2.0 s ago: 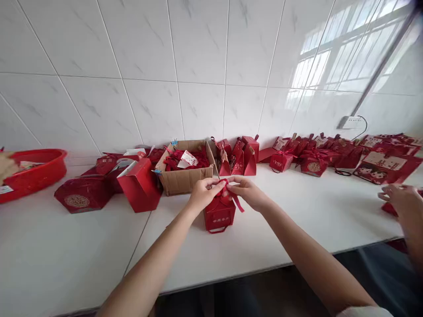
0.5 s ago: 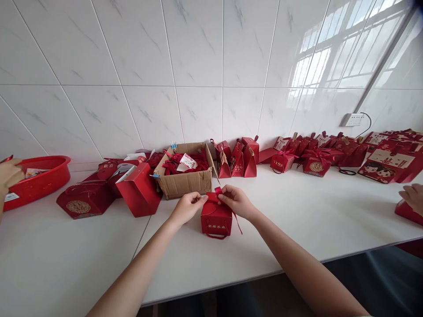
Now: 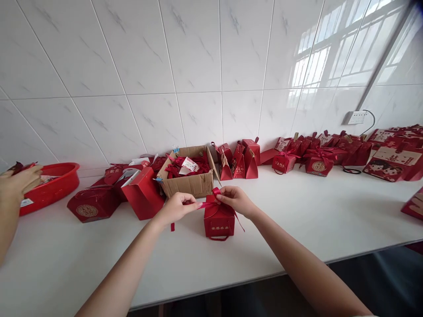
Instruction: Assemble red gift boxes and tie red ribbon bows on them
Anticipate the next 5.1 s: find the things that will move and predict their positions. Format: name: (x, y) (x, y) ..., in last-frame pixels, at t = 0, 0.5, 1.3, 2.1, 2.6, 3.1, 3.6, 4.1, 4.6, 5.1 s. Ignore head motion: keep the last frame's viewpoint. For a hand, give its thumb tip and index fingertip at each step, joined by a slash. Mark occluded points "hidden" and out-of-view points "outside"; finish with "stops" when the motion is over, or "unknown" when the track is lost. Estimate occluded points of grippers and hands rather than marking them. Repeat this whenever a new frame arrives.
red satin ribbon: (214, 201) (213, 200) (212, 201) (221, 191) (217, 198) (215, 202) (216, 200) (216, 203) (218, 200) (220, 203)
left hand: (204, 203)/(197, 211) (213, 202)/(209, 213) (209, 195)/(208, 204) (226, 177)/(226, 174) (220, 201)/(217, 199) (217, 204)/(217, 204) (215, 201)/(215, 202) (214, 198)/(217, 199) (215, 200)/(215, 200) (217, 203)/(218, 202)
right hand: (215, 196)/(217, 199) (213, 196)/(216, 200) (215, 200)/(213, 201) (217, 200)/(223, 211) (219, 197)/(218, 204) (218, 198)/(223, 197) (217, 204)/(215, 205) (217, 198)/(216, 210) (220, 200)/(217, 207) (223, 201)/(218, 206)

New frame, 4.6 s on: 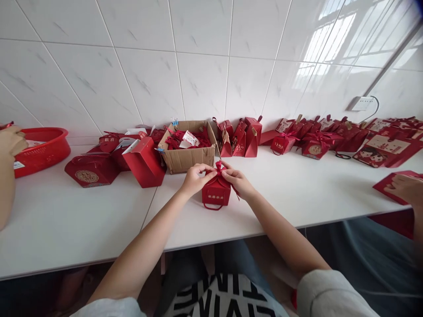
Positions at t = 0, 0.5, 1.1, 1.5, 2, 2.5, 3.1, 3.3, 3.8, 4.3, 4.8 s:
red satin ribbon: (219, 173) (221, 175) (220, 174) (219, 175) (225, 179) (227, 180) (226, 180) (226, 181) (229, 181) stops
right hand: (222, 172)/(218, 179) (225, 173)/(219, 177) (226, 172)/(220, 175) (231, 176)/(226, 174) (222, 168)/(220, 164) (230, 173)/(218, 177) (231, 173)/(218, 176) (229, 174)/(218, 180) stops

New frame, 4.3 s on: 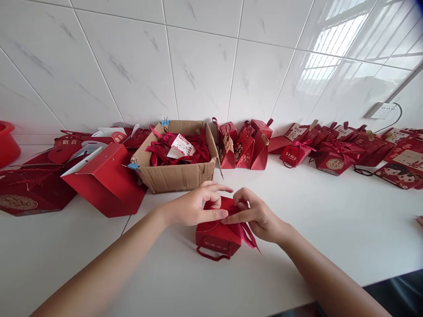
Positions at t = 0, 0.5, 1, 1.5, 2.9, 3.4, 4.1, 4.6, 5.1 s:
small red hexagonal gift box: (219, 231) (220, 230) (220, 233) (225, 237) (227, 243) (230, 245) stops
red satin ribbon: (243, 229) (243, 229) (232, 213) (235, 219) (238, 225) (238, 230) (240, 231) (239, 231) (238, 228)
left hand: (229, 215)/(211, 220) (226, 210)/(210, 216) (230, 201)/(215, 210) (233, 205)/(216, 215) (239, 214)/(229, 221) (239, 222)/(218, 228) (240, 224)/(219, 230) (240, 224)/(223, 231) (243, 215)/(229, 224)
right hand: (239, 211)/(222, 226) (241, 210)/(223, 224) (236, 207)/(233, 195) (236, 200)/(239, 204) (247, 211)/(254, 214) (247, 207)/(258, 216) stops

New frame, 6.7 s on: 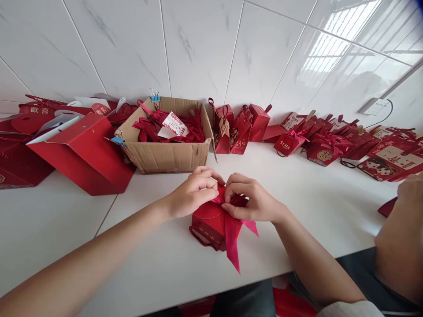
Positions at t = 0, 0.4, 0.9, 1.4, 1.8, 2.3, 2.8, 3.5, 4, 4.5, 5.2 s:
small red hexagonal gift box: (215, 221) (219, 219) (219, 218) (263, 168) (289, 148) stops
red satin ribbon: (229, 214) (232, 210) (227, 208) (266, 157) (296, 138) stops
tall plain red gift box: (86, 155) (86, 155) (86, 155) (86, 155) (86, 155) (86, 155) (22, 166) (208, 185) (211, 193) (215, 200) (214, 200)
white printed wedding card: (172, 126) (172, 126) (172, 126) (172, 126) (172, 126) (172, 126) (172, 126) (172, 126) (172, 126) (172, 126) (177, 99)
left hand: (219, 191)/(213, 205) (216, 184)/(215, 194) (203, 178)/(202, 178) (201, 178)/(202, 179) (213, 187)/(212, 197) (67, 139)/outside outside (199, 162)/(192, 152) (200, 168)/(202, 173) (186, 137)/(190, 141) (159, 78)/(156, 75)
right hand: (226, 207)/(231, 208) (233, 201)/(235, 198) (239, 242)/(220, 189) (256, 177)/(271, 158) (249, 186)/(249, 173) (248, 190)/(246, 182) (248, 190)/(250, 177) (227, 171)/(233, 175) (231, 177)/(235, 161) (226, 184)/(226, 182) (228, 185)/(225, 186)

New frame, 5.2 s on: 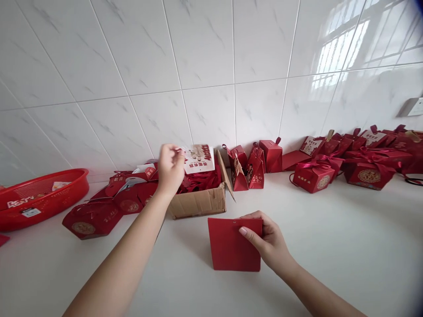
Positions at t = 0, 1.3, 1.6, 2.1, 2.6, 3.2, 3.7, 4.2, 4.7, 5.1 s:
tall plain red gift box: (235, 244) (236, 240) (236, 241) (237, 242) (237, 242) (236, 245) (222, 274) (213, 276) (210, 279) (206, 278)
white printed wedding card: (198, 158) (239, 231) (238, 233) (238, 234) (238, 233) (239, 235) (215, 258) (206, 263) (201, 268) (199, 267)
cardboard box of red ribbons: (195, 187) (195, 187) (195, 187) (195, 187) (195, 187) (195, 187) (192, 182) (190, 180) stops
left hand: (185, 151)/(184, 149) (233, 218)/(236, 226) (232, 217)/(229, 226) (231, 218)/(227, 226) (229, 217)/(226, 227) (204, 196)/(210, 198) (191, 221)/(191, 222) (189, 247)/(199, 231) (180, 180)/(189, 174) (201, 148)/(198, 143)
right hand: (242, 227)/(242, 228) (245, 225)/(258, 213) (243, 228)/(246, 218) (241, 228)/(245, 221) (240, 228)/(246, 214) (239, 233)/(248, 235) (207, 248)/(199, 220) (192, 255)/(194, 246) (191, 258)/(193, 247) (192, 266)/(193, 249)

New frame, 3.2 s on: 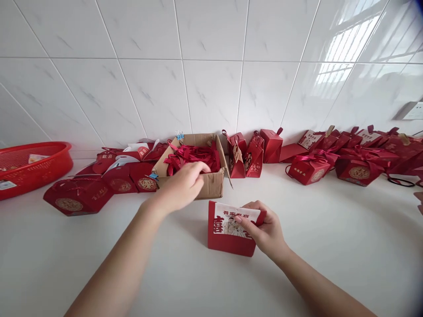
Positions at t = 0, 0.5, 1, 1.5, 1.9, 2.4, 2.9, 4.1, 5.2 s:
tall plain red gift box: (233, 229) (220, 257) (209, 258) (208, 261) (204, 260) (204, 257) (208, 263) (202, 234) (241, 179)
white printed wedding card: (235, 220) (209, 242) (197, 244) (198, 249) (198, 251) (199, 249) (201, 253) (190, 213) (237, 167)
small dark red strap with fastener: hidden hidden hidden hidden hidden hidden hidden (191, 170) (223, 192)
left hand: (203, 180)/(208, 183) (186, 205)/(186, 206) (184, 230)/(194, 215) (176, 163)/(186, 157) (199, 131)/(196, 126) (202, 142)/(199, 138) unknown
right hand: (238, 218)/(246, 220) (207, 232)/(198, 203) (190, 238)/(191, 229) (189, 240)/(190, 230) (190, 248)/(190, 231) (191, 244)/(190, 229) (192, 245)/(190, 231) (183, 203)/(189, 196) (239, 187)/(238, 180)

